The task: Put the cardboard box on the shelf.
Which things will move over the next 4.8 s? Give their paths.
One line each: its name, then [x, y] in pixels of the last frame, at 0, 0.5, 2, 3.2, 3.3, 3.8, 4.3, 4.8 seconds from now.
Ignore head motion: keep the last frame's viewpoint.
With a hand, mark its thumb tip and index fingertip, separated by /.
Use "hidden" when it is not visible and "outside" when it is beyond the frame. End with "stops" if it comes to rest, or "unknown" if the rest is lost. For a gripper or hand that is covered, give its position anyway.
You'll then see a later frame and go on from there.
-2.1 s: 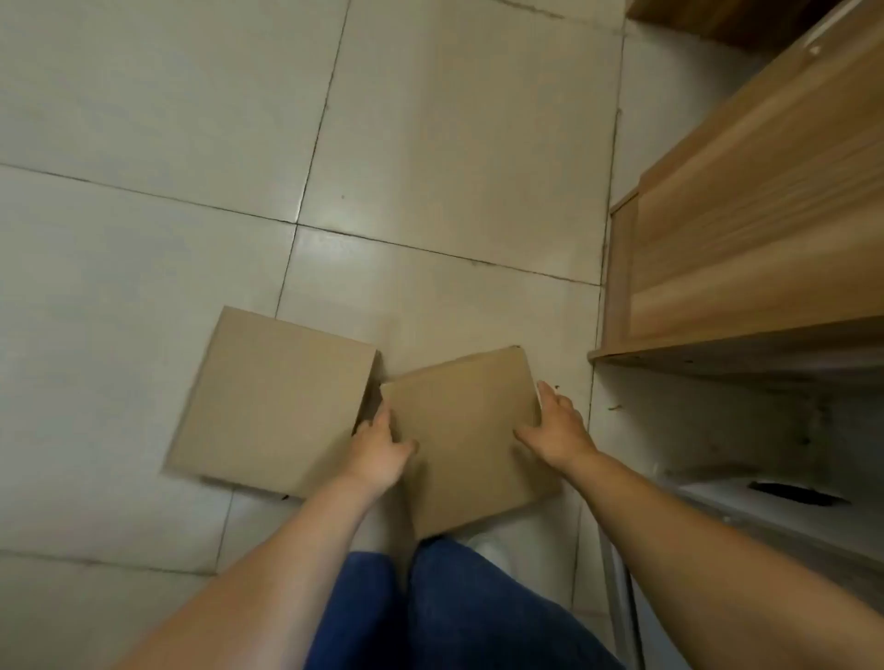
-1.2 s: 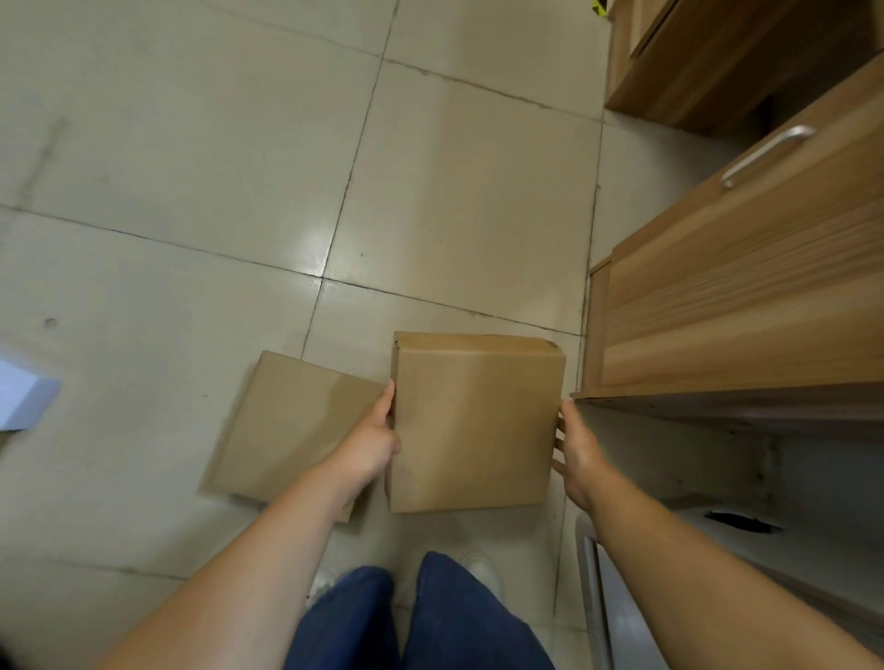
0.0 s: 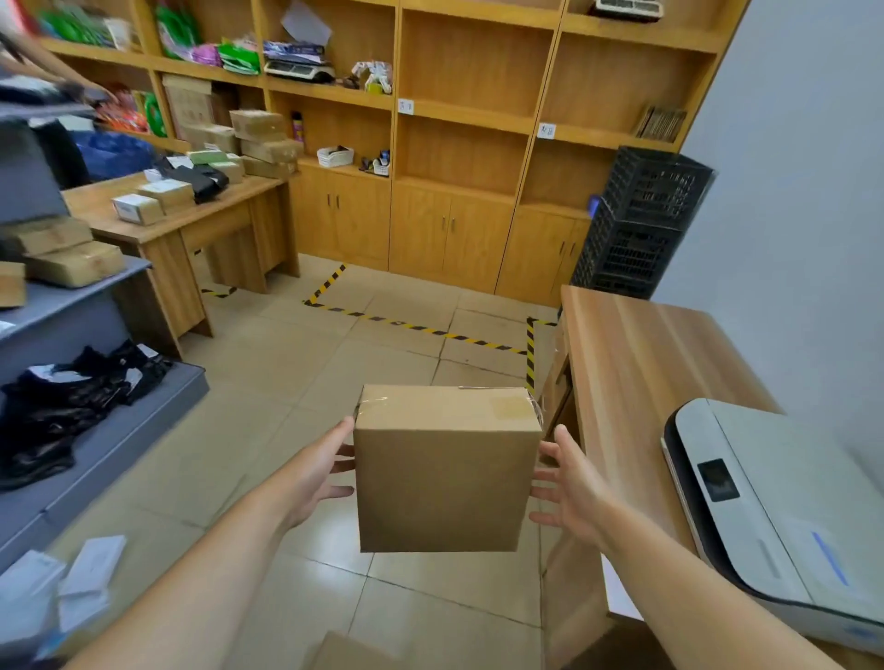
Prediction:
cardboard box labeled 枣庄: [445, 470] [456, 405] [496, 303] [392, 292] [391, 293] [439, 245] [491, 190] [474, 162]
left hand: [350, 413]/[370, 425] [365, 393]/[360, 364] [408, 358]/[342, 281] [304, 334]/[275, 304] [306, 330]/[281, 303] [397, 274]/[368, 242] [461, 207]/[437, 175] [451, 177]/[434, 153]
right hand: [557, 428]/[531, 444] [561, 371]/[529, 405] [615, 337]/[603, 306] [461, 331]/[521, 268] [453, 347]/[506, 284] [478, 288]/[500, 251] [517, 218]/[527, 194] [496, 182]/[504, 164]

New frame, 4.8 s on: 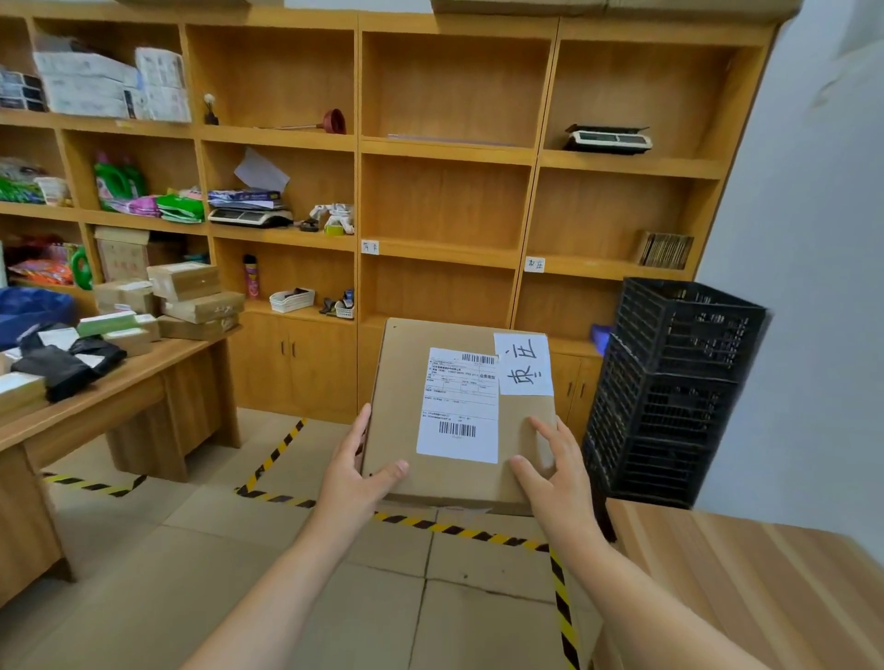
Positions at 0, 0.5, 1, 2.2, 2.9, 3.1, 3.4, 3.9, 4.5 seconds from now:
cardboard box labeled 枣庄: [460, 413] [458, 355] [496, 314] [549, 281] [558, 251] stops
left hand: [410, 459]/[371, 398] [421, 371]/[401, 337] [476, 328]/[456, 302] [530, 287]/[524, 270] [548, 263]/[538, 242] [552, 259]/[540, 239] [551, 255]/[545, 238] [548, 257]/[549, 243] [543, 255]/[545, 242]
right hand: [514, 454]/[528, 412] [487, 376]/[498, 350] [520, 327]/[527, 309] [562, 288]/[568, 277] [571, 258]/[574, 249] [575, 251]/[577, 242] [574, 248]/[576, 240] [566, 246]/[571, 246] [561, 246]/[565, 243]

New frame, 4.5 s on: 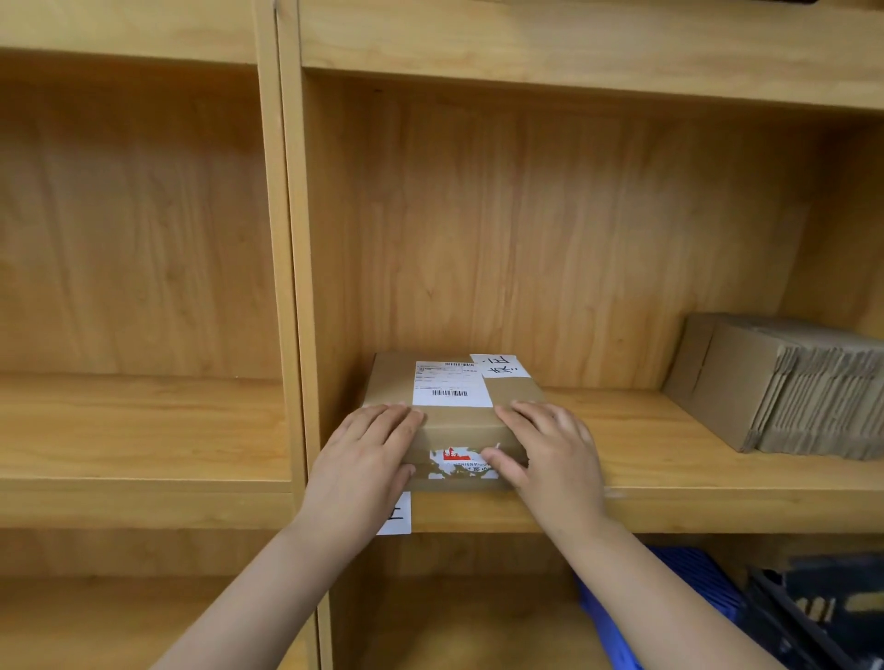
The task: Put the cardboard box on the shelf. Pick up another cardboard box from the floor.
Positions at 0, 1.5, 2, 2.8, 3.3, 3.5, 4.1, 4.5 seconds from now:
left hand: [406, 484]/[412, 420] [270, 649]/[282, 564] outside unknown
right hand: [484, 445]/[500, 412] [391, 577]/[385, 501] outside unknown

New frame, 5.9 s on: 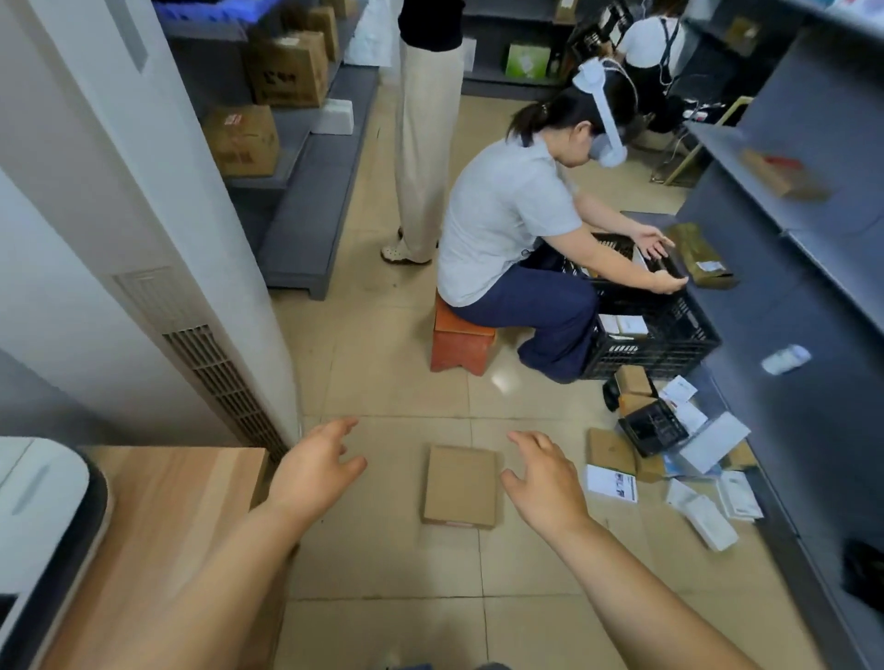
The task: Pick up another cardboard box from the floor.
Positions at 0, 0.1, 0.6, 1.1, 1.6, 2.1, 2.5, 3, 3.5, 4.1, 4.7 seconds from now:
cardboard box labeled 菏泽: [461, 485] [461, 485] [461, 485] [461, 485] [461, 485] [461, 485] [461, 485] [461, 485] [458, 480] [498, 480] [512, 494]
left hand: [363, 455]/[354, 415] [376, 433]/[370, 398] [453, 333]/[455, 315] [536, 302]/[545, 289] [554, 290]/[574, 290] [526, 359]/[549, 368] [493, 416]/[511, 424] [469, 454]/[480, 453] [473, 458]/[471, 459] [534, 434]/[529, 443] [585, 427]/[569, 444]
right hand: [508, 468]/[510, 429] [509, 453]/[513, 418] [543, 356]/[551, 338] [591, 334]/[603, 326] [573, 342]/[594, 348] [503, 424]/[521, 443] [466, 471]/[477, 488] [455, 502]/[462, 518] [458, 502]/[459, 498] [480, 501]/[487, 517] [476, 508]/[495, 518]

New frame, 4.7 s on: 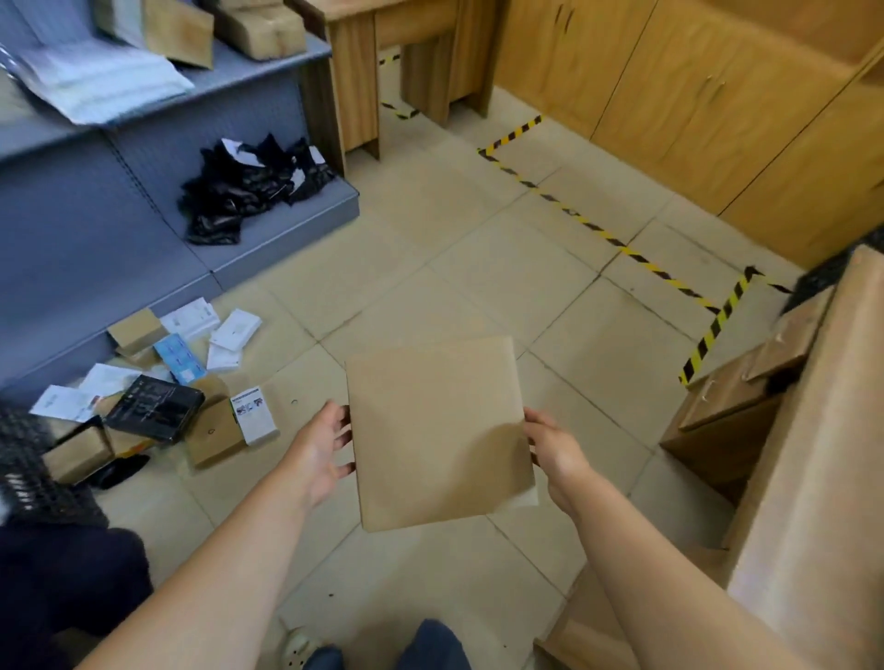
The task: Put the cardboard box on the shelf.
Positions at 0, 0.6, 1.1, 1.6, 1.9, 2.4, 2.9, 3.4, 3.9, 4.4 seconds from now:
cardboard box labeled 菏泽: [439, 432] [515, 393] [530, 321] [551, 316] [593, 249] [610, 166] [630, 96] [733, 96] outside outside
left hand: [333, 401]/[364, 406] [379, 307]/[401, 307] [392, 236]/[406, 258] [432, 203]/[440, 219] [437, 243]/[461, 187] [416, 237]/[456, 145] [483, 170]/[395, 129] [567, 233]/[534, 156] [728, 180]/[710, 109] [809, 157]/[784, 54]
right hand: [517, 434]/[505, 415] [638, 377]/[624, 352] [690, 355]/[639, 352] [762, 335]/[670, 352] [749, 347]/[701, 357] [686, 361]/[733, 325] [637, 301]/[718, 283] [655, 281]/[733, 310] outside outside

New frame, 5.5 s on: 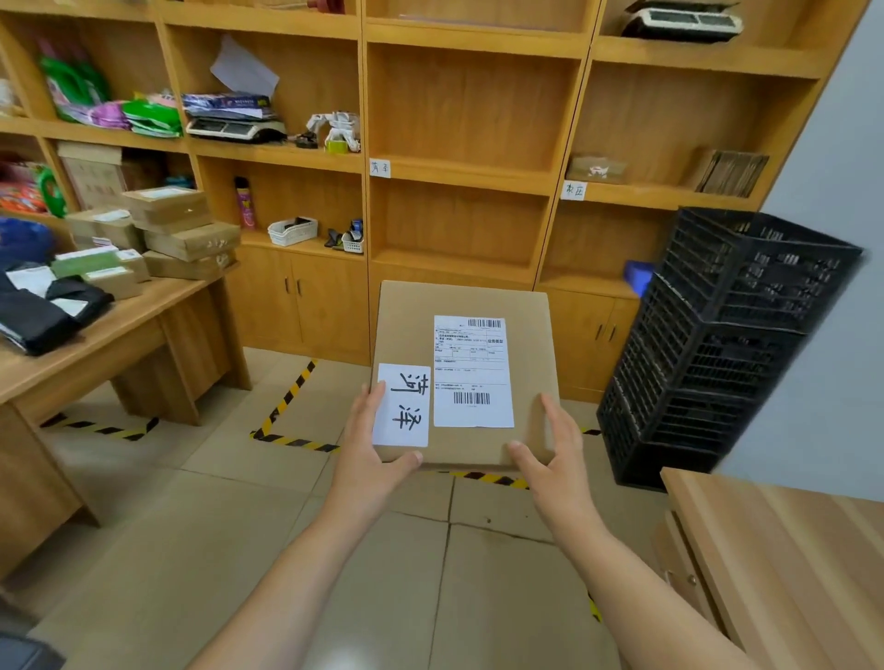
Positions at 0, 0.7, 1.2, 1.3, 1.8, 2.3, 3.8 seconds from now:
cardboard box labeled 菏泽: [466, 373] [430, 240] [392, 204] [391, 202] [407, 187] [411, 171] [395, 137]
left hand: [422, 456]/[387, 380] [408, 282]/[389, 245] [369, 234]/[359, 207] [369, 230]/[361, 205] [390, 209]/[382, 189] [396, 194]/[391, 174] [379, 144]/[382, 137]
right hand: [509, 441]/[541, 390] [457, 274]/[473, 249] [410, 233]/[425, 216] [408, 229]/[423, 214] [421, 211]/[431, 197] [425, 192]/[432, 179] [404, 146]/[410, 139]

